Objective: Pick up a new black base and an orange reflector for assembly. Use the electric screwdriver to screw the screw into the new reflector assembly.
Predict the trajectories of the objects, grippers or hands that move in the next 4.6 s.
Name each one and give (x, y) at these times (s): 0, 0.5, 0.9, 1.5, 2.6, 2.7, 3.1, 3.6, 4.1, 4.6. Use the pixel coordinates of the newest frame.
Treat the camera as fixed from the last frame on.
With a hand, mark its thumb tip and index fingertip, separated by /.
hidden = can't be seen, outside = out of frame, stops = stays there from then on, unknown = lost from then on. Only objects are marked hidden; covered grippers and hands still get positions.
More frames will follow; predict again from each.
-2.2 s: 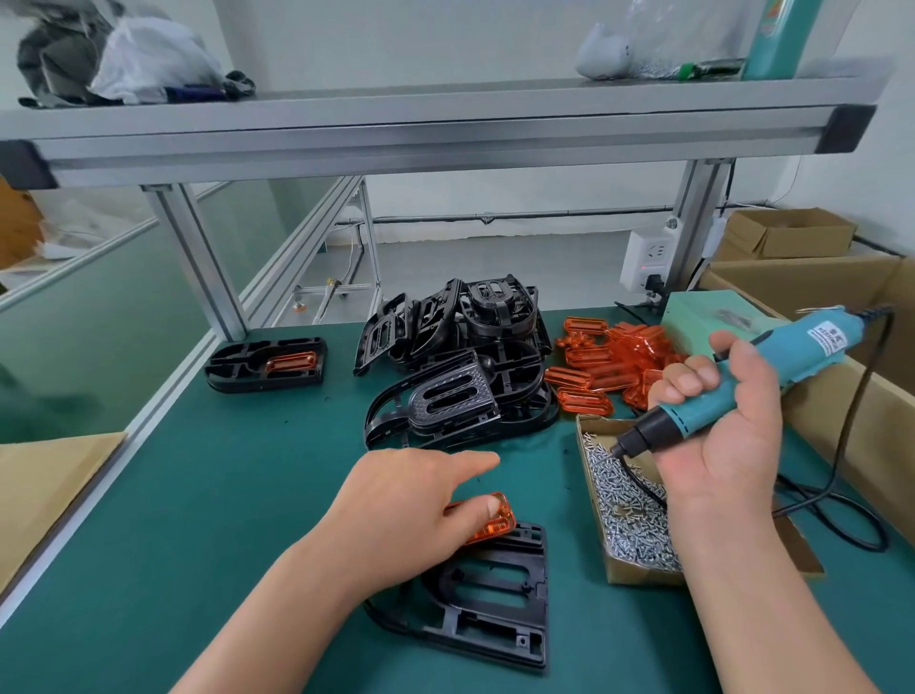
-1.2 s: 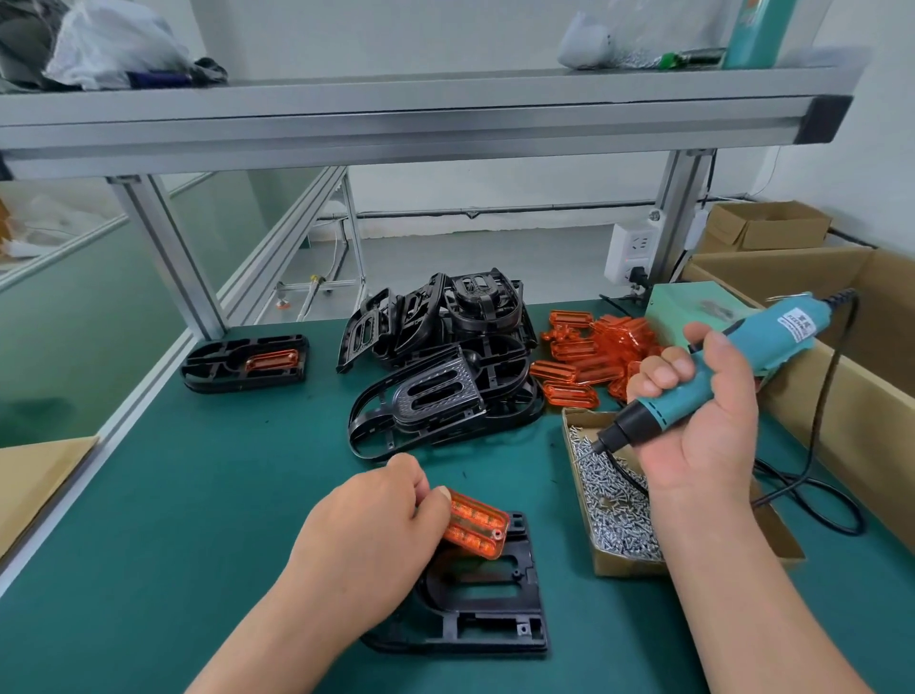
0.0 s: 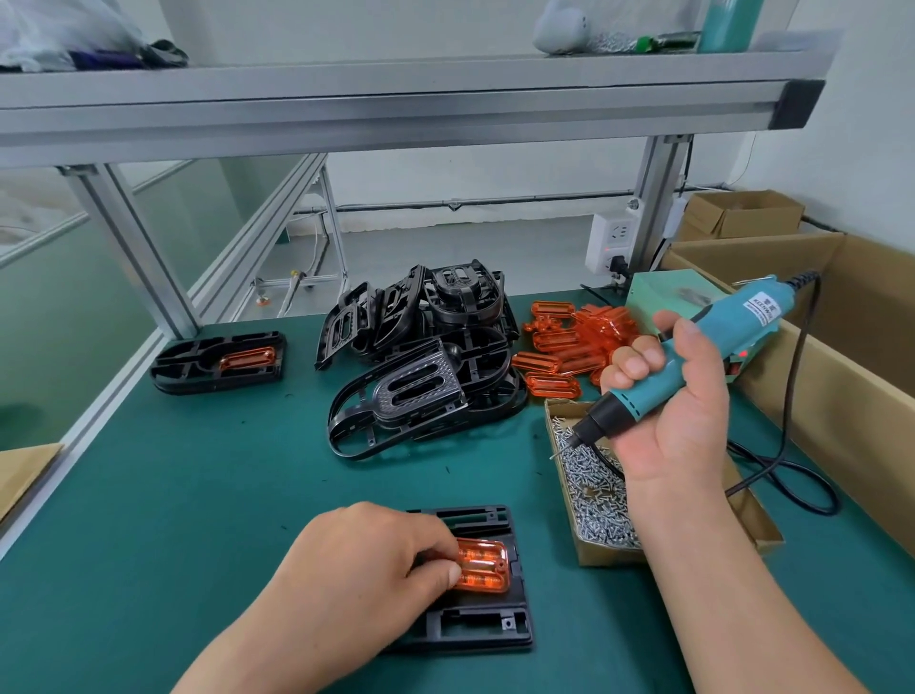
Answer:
teal electric screwdriver: (686, 361) (682, 362) (671, 359) (665, 361) (640, 370) (639, 370) (628, 381) (618, 382) (605, 381) (618, 384)
orange reflector: (473, 565) (473, 569) (477, 570) (491, 579) stops
left hand: (463, 561)/(465, 537) (467, 555)/(442, 549) (479, 555)/(441, 557) (451, 488)/(444, 501) (432, 478)/(449, 460) (446, 494)/(458, 482) (474, 519)/(494, 511) (482, 524)/(499, 515) (480, 520)/(500, 506) (449, 478)/(478, 486)
right hand: (662, 325)/(654, 324) (656, 326)/(646, 324) (646, 328)/(635, 325) (642, 330)/(631, 326) (615, 335)/(604, 332) (619, 331)/(604, 330) (622, 329)/(596, 335) (600, 338)/(578, 340) (586, 341)/(564, 344) (603, 336)/(581, 342)

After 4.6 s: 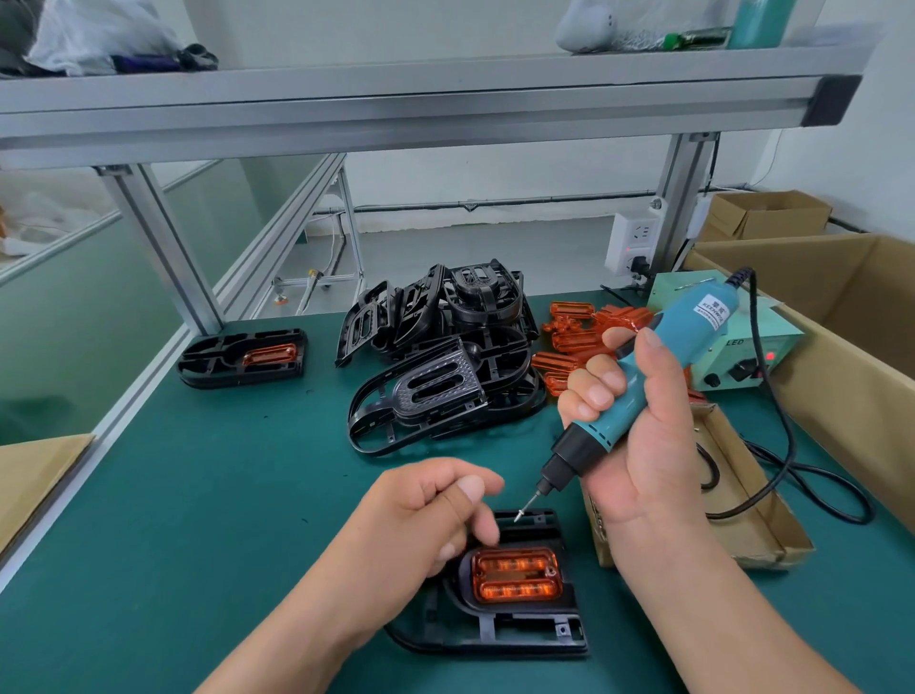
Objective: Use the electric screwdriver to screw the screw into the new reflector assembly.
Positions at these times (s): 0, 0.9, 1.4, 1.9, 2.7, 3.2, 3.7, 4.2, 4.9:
teal electric screwdriver: (643, 384) (600, 379) (585, 387) (573, 407) (583, 395) (579, 397) (586, 403) (640, 381) (615, 389)
small silver screw: (518, 517) (552, 561) hidden hidden hidden hidden hidden (557, 558) (557, 558)
left hand: (470, 475)/(500, 483) (481, 520)/(459, 491) (486, 513)/(459, 492) (484, 512)/(458, 496) (484, 519)/(450, 515) (511, 560)/(465, 493) (517, 571)/(456, 514) (479, 492)/(460, 478) (413, 458)/(436, 450)
right hand: (628, 336)/(606, 341) (559, 373)/(543, 375) (537, 407)/(517, 401) (511, 467)/(512, 454) (524, 432)/(506, 416) (523, 438)/(501, 423) (520, 448)/(509, 429) (602, 356)/(590, 354) (577, 363)/(568, 361)

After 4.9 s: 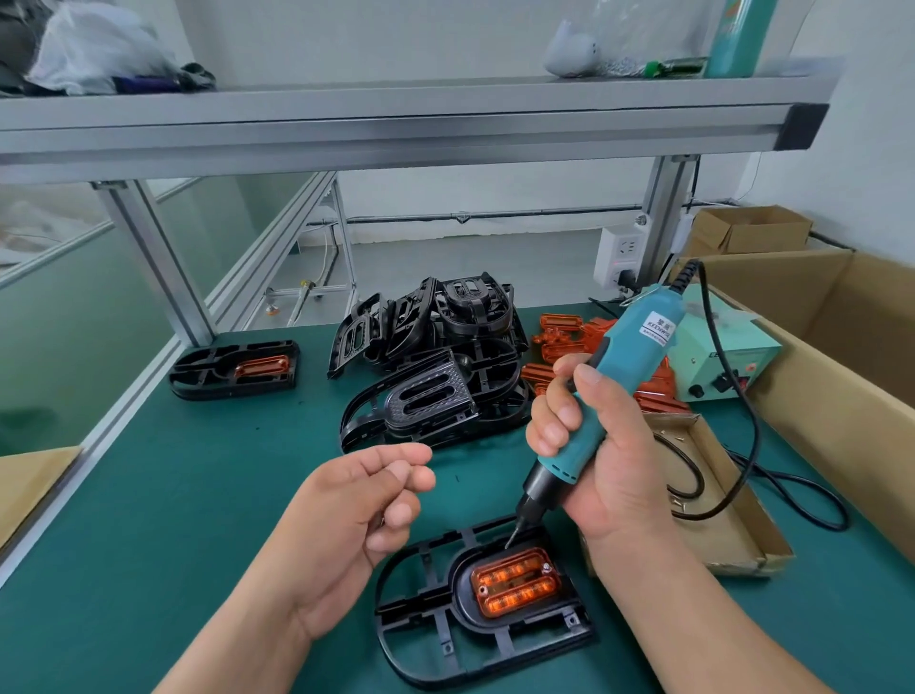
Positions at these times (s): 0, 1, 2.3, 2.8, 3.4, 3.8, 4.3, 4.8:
teal electric screwdriver: (600, 401) (581, 412) (603, 406) stops
left hand: (405, 469)/(427, 461) (462, 508)/(474, 505) (480, 532)/(487, 514) (481, 525)/(488, 505) (480, 520)/(481, 493) (476, 513)/(486, 484) (468, 510)/(476, 521) (468, 503)/(482, 506)
right hand: (564, 375)/(555, 373) (544, 386)/(530, 386) (627, 354)/(580, 365) (617, 351)/(575, 365) (610, 353)/(568, 361) (623, 355)/(578, 365) stops

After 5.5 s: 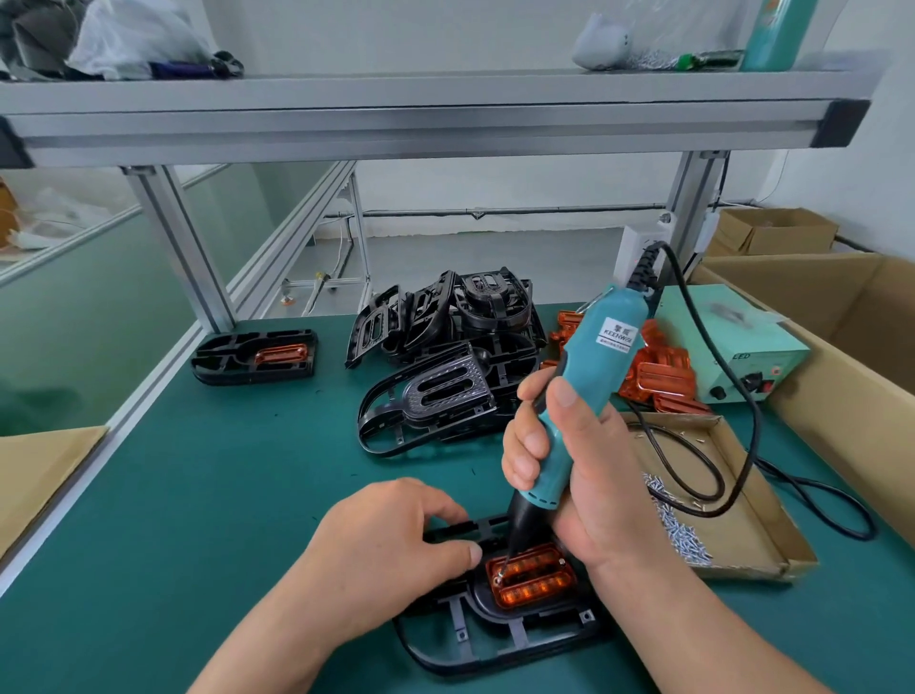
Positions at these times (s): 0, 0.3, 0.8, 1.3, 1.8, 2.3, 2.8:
teal electric screwdriver: (575, 408) (567, 411) (550, 427) (512, 443) (492, 441) (503, 445) (523, 449)
left hand: (484, 542)/(469, 501) (485, 541)/(468, 503) (486, 544)/(472, 514) (472, 554)/(476, 554) (474, 550)/(460, 551) (485, 554)/(481, 538) (465, 546)/(487, 534)
right hand: (545, 388)/(520, 398) (529, 398)/(508, 404) (502, 442)/(474, 431) (447, 477)/(434, 462) (426, 492)/(450, 502) (443, 502)/(428, 479) (456, 482)/(442, 465)

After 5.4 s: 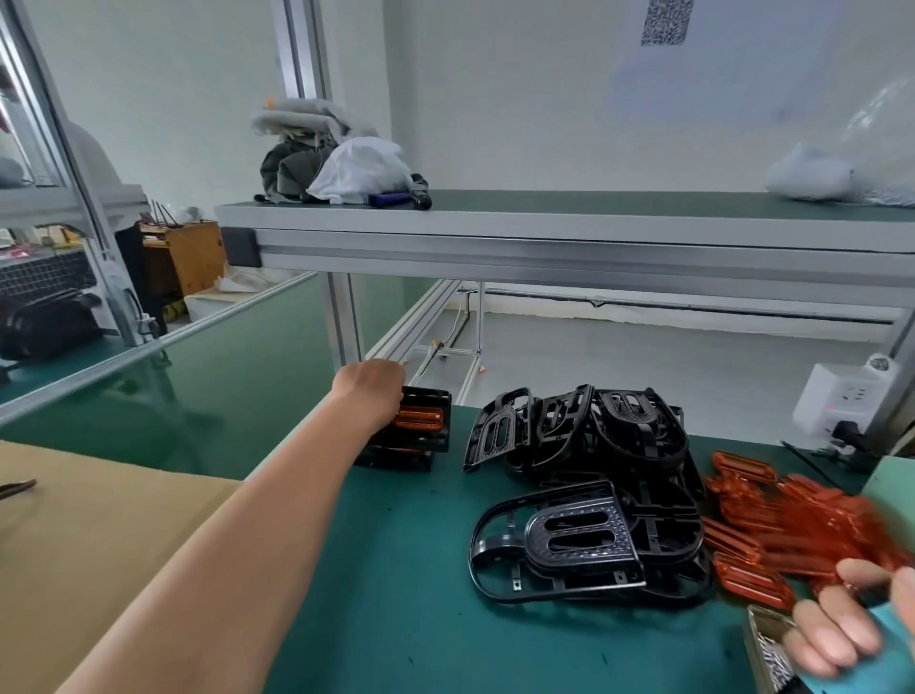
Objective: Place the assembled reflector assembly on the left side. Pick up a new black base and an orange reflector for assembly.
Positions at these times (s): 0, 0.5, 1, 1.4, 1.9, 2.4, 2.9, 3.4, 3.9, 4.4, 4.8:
black plastic base: (402, 418) (389, 425) (381, 425) stops
black plastic base: (558, 544) (558, 544) (558, 544) (552, 541) (563, 559) outside outside outside stops
left hand: (386, 387)/(385, 396) (372, 398)/(373, 407) (489, 470)/(490, 473) (488, 498)/(468, 526) (492, 520)/(495, 520) outside outside (631, 624)/(630, 634) (720, 537)/(739, 567) (749, 563)/(759, 586) (742, 563)/(731, 579)

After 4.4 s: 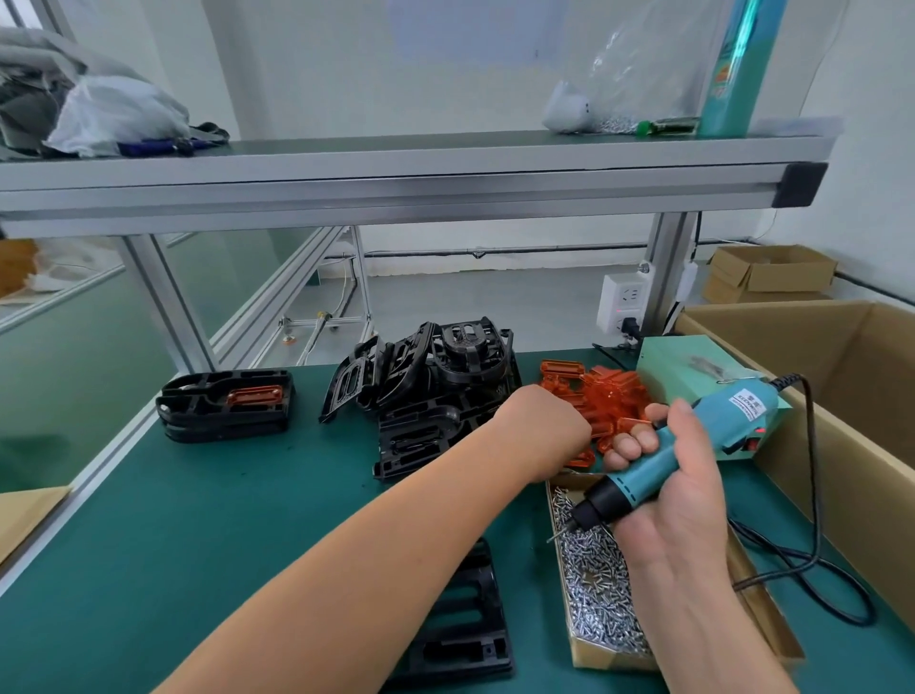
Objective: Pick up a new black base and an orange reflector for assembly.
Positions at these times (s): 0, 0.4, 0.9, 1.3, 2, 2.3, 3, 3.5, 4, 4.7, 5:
teal electric screwdriver: (675, 454) (683, 453) (674, 454) (667, 452) (667, 452) (666, 452) (664, 453) (663, 453) (659, 453) stops
orange reflector: hidden (567, 447) (458, 586) (457, 597) (455, 597) (455, 596) (458, 596) (472, 564) (451, 562) (435, 576) (427, 592)
left hand: (548, 438)/(550, 452) (530, 436)/(524, 450) (432, 582)/(422, 586) (440, 602)/(429, 598) (439, 598)/(433, 593) (443, 597)/(437, 594) (457, 573)/(472, 549) (489, 572)/(473, 561) (432, 525)/(410, 543) (417, 556)/(390, 572) (409, 567)/(361, 589)
right hand: (669, 397)/(651, 413) (670, 399)/(655, 413) (660, 403)/(644, 418) (657, 403)/(640, 417) (654, 403)/(638, 417) (651, 403)/(636, 416) (650, 404)/(635, 418) (651, 404)/(633, 418) (647, 404)/(629, 418) (642, 405)/(627, 418) (640, 406)/(624, 420)

